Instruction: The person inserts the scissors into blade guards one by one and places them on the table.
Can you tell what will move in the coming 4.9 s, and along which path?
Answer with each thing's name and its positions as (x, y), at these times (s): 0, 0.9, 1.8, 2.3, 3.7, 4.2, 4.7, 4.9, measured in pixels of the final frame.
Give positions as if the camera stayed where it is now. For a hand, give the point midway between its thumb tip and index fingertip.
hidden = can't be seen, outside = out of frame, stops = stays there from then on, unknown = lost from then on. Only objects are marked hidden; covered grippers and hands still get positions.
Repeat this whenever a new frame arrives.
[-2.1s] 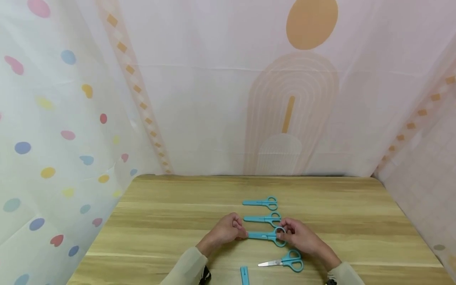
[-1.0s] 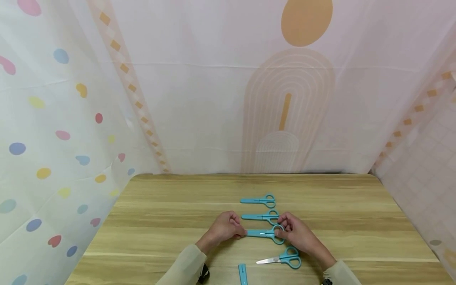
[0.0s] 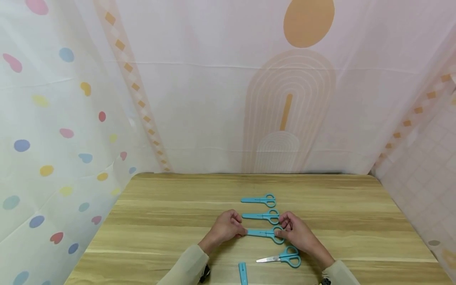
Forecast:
left hand: (234, 226) (229, 234) (236, 252) (237, 265) (234, 270) stops
right hand: (266, 225) (271, 226) (276, 236) (276, 246) (278, 254) stops

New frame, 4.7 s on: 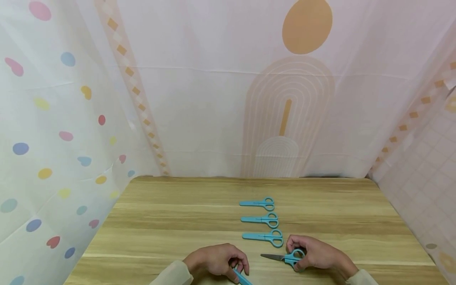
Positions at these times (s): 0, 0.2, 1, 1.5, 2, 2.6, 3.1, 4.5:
turquoise-handled scissors: (286, 258) (286, 258) (290, 254) (291, 249) (294, 240) (294, 231) (295, 229) (290, 224)
turquoise blade guard: (242, 278) (242, 277) (245, 269) (242, 248) (240, 235) (236, 226) (230, 222) (226, 218)
left hand: (233, 275) (233, 275) (233, 268) (231, 250) (230, 236) (224, 227) (220, 222) (222, 217)
right hand: (281, 258) (280, 258) (283, 254) (284, 248) (287, 240) (287, 231) (287, 227) (281, 222)

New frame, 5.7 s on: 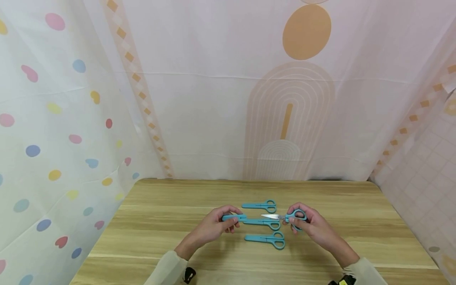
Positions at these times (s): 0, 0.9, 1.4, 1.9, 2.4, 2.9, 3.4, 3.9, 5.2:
turquoise-handled scissors: (286, 218) (282, 219) (280, 220) (279, 221) (277, 221) (276, 220) (276, 221) (274, 221) (270, 222)
turquoise blade guard: (234, 218) (239, 218) (241, 219) (241, 220) (241, 220) (243, 220) (246, 220) stops
left hand: (229, 216) (234, 216) (235, 217) (235, 217) (235, 218) (237, 218) (240, 218) stops
right hand: (278, 216) (275, 217) (273, 217) (272, 218) (270, 218) (269, 218) (268, 218) (266, 218) (261, 219)

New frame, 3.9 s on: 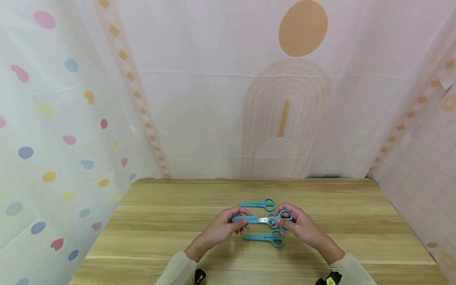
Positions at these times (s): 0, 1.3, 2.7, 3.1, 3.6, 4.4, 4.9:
right hand: (265, 217) (259, 218) (257, 217) (255, 217) (256, 217) (257, 214) (258, 214)

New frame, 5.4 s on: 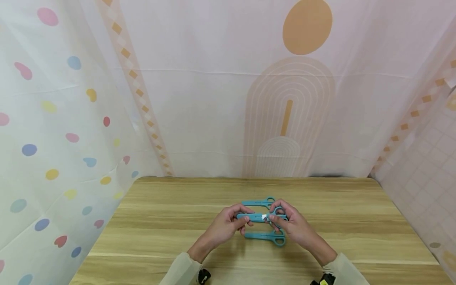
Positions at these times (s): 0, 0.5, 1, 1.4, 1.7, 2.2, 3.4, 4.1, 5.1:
turquoise blade guard: (249, 217) (249, 218) (250, 217) (251, 218) (251, 218) (252, 217) (253, 220) (253, 221) (257, 224)

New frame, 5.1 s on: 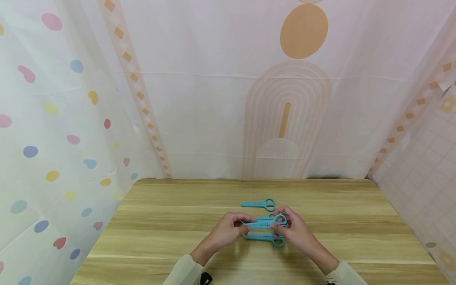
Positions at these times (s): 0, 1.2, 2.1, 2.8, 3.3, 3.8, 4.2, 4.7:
turquoise-handled scissors: (271, 224) (271, 235) (272, 246) (272, 258) stops
turquoise blade guard: (256, 225) (258, 235) (259, 246) (259, 257) stops
left hand: (243, 223) (238, 229) (237, 239) (236, 249) stops
right hand: (260, 219) (261, 228) (264, 240) (267, 249) stops

